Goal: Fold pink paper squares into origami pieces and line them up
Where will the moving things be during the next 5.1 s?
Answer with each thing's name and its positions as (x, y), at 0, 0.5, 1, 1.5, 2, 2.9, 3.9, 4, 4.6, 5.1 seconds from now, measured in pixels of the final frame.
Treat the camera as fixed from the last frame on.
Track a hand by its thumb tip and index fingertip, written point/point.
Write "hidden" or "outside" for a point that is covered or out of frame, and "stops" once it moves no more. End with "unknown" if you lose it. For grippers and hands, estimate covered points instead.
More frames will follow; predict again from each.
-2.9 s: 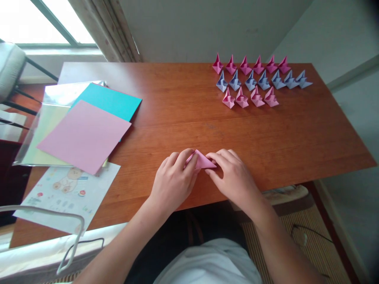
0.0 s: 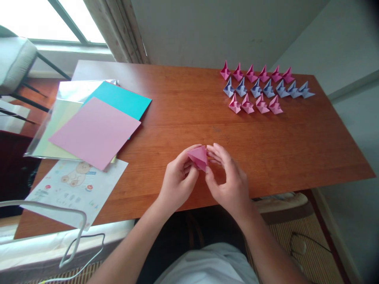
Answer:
pink folded origami paper: (199, 157) (207, 158) (219, 165) (220, 166) (221, 168) (205, 166) (209, 159) (211, 157) (218, 161) (218, 160)
left hand: (198, 166)/(203, 149) (202, 169)/(205, 149) (204, 174)/(213, 160) (215, 178)/(217, 159) (208, 182)/(220, 158) (199, 164)/(207, 153) (216, 172)/(207, 155) (219, 176)/(208, 164) (220, 174)/(211, 176) (215, 173)/(209, 174)
right hand: (210, 169)/(214, 144) (212, 162)/(205, 152) (214, 162)/(208, 159) (216, 167)/(209, 155) (214, 162)/(208, 155) (217, 170)/(205, 162) (216, 159)/(210, 160) (218, 157)/(213, 158) (212, 169)/(218, 148) (216, 161)/(219, 154)

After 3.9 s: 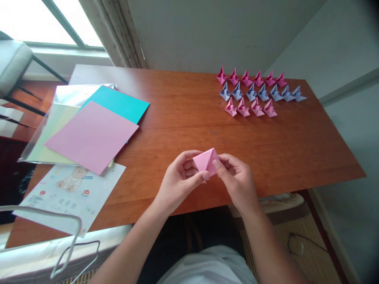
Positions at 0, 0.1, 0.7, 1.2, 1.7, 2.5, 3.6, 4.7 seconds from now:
pink folded origami paper: (206, 162) (209, 160) (215, 164) (215, 163) (215, 162) (209, 158) (212, 162) (214, 160)
left hand: (213, 175)/(205, 158) (216, 179)/(205, 167) (217, 176)/(209, 179) (212, 176)/(207, 177) (213, 174)/(208, 176) (206, 165)/(203, 174) (208, 165)/(207, 174) (207, 166)/(208, 173)
right hand: (213, 162)/(207, 163) (215, 160)/(211, 161) (210, 172)/(215, 151) (213, 164)/(216, 157) (212, 164)/(215, 154) (213, 165)/(210, 152) (210, 174)/(209, 147) (219, 155)/(219, 137)

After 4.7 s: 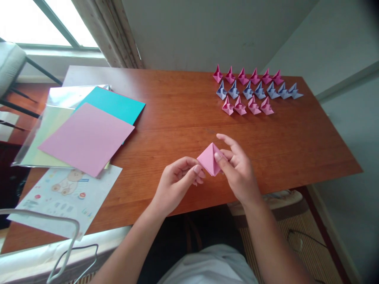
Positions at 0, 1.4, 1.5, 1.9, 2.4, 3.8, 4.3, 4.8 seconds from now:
pink folded origami paper: (211, 159) (194, 150) (194, 150) (194, 150) (201, 160) (204, 164) (208, 168) (211, 169)
left hand: (204, 166)/(205, 173) (197, 163)/(200, 165) (197, 163)/(199, 164) (200, 164)/(200, 165) (205, 168)/(204, 173) (204, 168)/(203, 179) (205, 170)/(201, 184) (206, 171)/(202, 185)
right hand: (216, 154)/(216, 136) (199, 160)/(200, 168) (198, 159)/(199, 167) (197, 161)/(199, 172) (214, 152)/(211, 170) (207, 156)/(208, 163) (203, 161)/(203, 167) (202, 161)/(203, 168)

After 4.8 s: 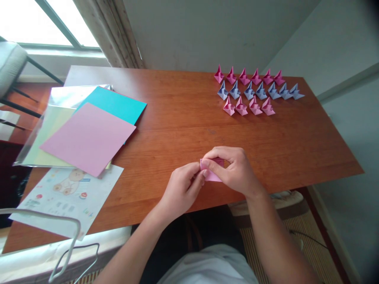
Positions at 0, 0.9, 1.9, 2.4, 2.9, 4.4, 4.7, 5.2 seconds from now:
pink folded origami paper: (212, 170) (207, 168) (200, 159) (206, 170) (205, 178) (202, 162) (204, 165) (200, 165)
left hand: (208, 171)/(204, 185) (209, 174)/(205, 182) (208, 169)/(205, 170) (205, 168)/(203, 173) (203, 168)/(201, 174) (200, 162)/(199, 165) (200, 165)/(200, 168) (186, 177)/(198, 164)
right hand: (203, 161)/(204, 168) (209, 158)/(208, 166) (207, 159)/(207, 167) (209, 163)/(208, 169) (205, 164)/(204, 167) (208, 163)/(208, 165) (211, 160)/(209, 163) (204, 159)/(205, 164)

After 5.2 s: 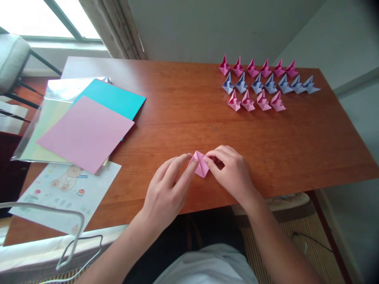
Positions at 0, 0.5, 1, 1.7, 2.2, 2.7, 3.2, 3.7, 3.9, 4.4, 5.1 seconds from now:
left hand: (186, 176)/(198, 163) (193, 177)/(199, 173) (193, 177)/(201, 171) (194, 169)/(199, 167) (192, 163)/(197, 159) (190, 163)/(196, 156) (194, 161)/(197, 156) (194, 159)/(198, 154) (195, 159)/(199, 154) (194, 164)/(200, 155) (211, 192)/(203, 168)
right hand: (205, 158)/(206, 162) (209, 167)/(204, 163) (207, 174)/(203, 169) (210, 165)/(206, 169) (208, 160)/(204, 161) (203, 156)/(203, 161) (202, 156)/(203, 161) (203, 155)/(202, 159) (203, 155)/(201, 159) (201, 151)/(204, 154) (201, 156)/(205, 161)

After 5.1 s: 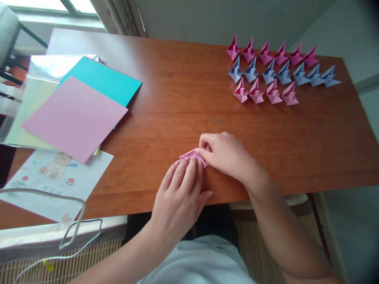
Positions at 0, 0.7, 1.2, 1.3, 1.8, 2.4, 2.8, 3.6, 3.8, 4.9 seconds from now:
left hand: (207, 189)/(201, 164) (209, 195)/(202, 166) (208, 192)/(201, 166) (208, 193)/(201, 166) (203, 188)/(189, 161) (200, 187)/(194, 162) (205, 188)/(196, 163) (216, 195)/(206, 164) (216, 195)/(206, 165) (223, 201)/(206, 163)

